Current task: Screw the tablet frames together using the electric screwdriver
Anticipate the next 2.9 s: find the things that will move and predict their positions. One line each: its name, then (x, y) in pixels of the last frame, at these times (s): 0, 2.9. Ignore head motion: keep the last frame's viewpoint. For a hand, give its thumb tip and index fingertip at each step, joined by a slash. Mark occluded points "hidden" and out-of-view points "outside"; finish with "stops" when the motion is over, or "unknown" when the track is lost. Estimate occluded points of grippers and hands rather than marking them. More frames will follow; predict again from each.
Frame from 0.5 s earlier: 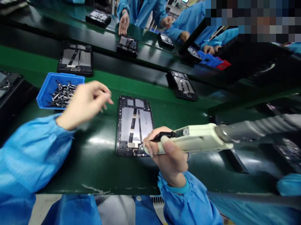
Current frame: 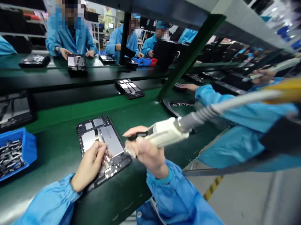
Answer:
cream electric screwdriver: (160, 134) (153, 130)
left hand: (107, 146)/(107, 148) (79, 126)/(78, 127)
right hand: (137, 141)/(126, 138) (145, 125)/(142, 127)

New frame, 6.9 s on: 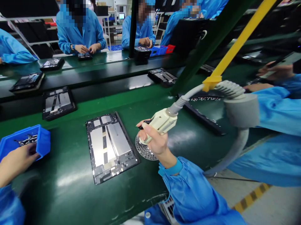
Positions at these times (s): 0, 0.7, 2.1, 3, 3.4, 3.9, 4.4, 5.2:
cream electric screwdriver: (159, 124) (164, 128) (158, 156) (161, 118) (160, 119) (146, 123) (78, 103) (75, 103)
small metal bracket: hidden hidden (118, 149) (97, 130) (90, 121) (91, 124) (94, 124) (95, 122)
left hand: (39, 142)/(34, 150) (34, 146)/(32, 144) (117, 145)/(117, 148) (99, 131)/(94, 129) (89, 123)/(88, 123) (89, 124)/(90, 125) (92, 124)/(92, 126) (92, 125)/(95, 126)
right hand: (142, 124)/(143, 127) (145, 126)/(139, 129) (135, 158)/(122, 152) (145, 116)/(147, 127) (143, 118)/(142, 123) (133, 122)/(129, 124) (64, 102)/(72, 108) (60, 102)/(71, 109)

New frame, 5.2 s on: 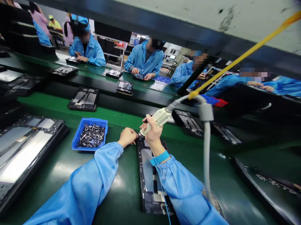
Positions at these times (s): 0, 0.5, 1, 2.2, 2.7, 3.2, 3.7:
cream electric screwdriver: (158, 120) (202, 149) (276, 198) (259, 187) outside (287, 215) (285, 208)
open black tablet frame: (153, 175) (155, 161) (141, 115) (213, 125) (213, 125) (197, 124) (183, 124)
left hand: (135, 137)/(137, 139) (168, 188)/(164, 181) (139, 125)/(140, 121) (159, 152)/(153, 154) (158, 151)/(152, 154) unknown

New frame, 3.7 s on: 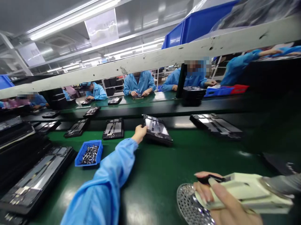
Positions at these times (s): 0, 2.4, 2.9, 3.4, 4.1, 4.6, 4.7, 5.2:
cream electric screwdriver: (240, 193) (223, 184) (214, 182) (214, 184) (218, 187) (154, 155) (142, 146) (123, 139)
open black tablet frame: (158, 129) (148, 203) stops
small metal bracket: hidden hidden hidden (121, 147) (128, 153) (127, 158) stops
right hand: (211, 178)/(202, 176) (192, 171)/(196, 183) (188, 171)/(194, 185) (189, 172)/(193, 187) (194, 176)/(191, 179) (144, 152)/(143, 155) (133, 143)/(133, 148) (116, 136)/(118, 141)

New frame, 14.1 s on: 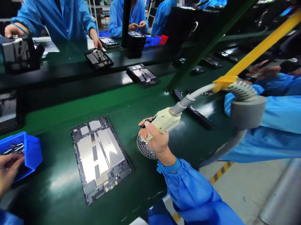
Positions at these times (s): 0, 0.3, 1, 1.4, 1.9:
cream electric screwdriver: (161, 123) (159, 126) (90, 209) (89, 221) (178, 134)
small metal bracket: hidden hidden (14, 150) (101, 142) (105, 146)
right hand: (144, 122)/(145, 128) (146, 126)/(143, 128) (89, 210)/(85, 196) outside/(83, 212) (166, 129)/(154, 131)

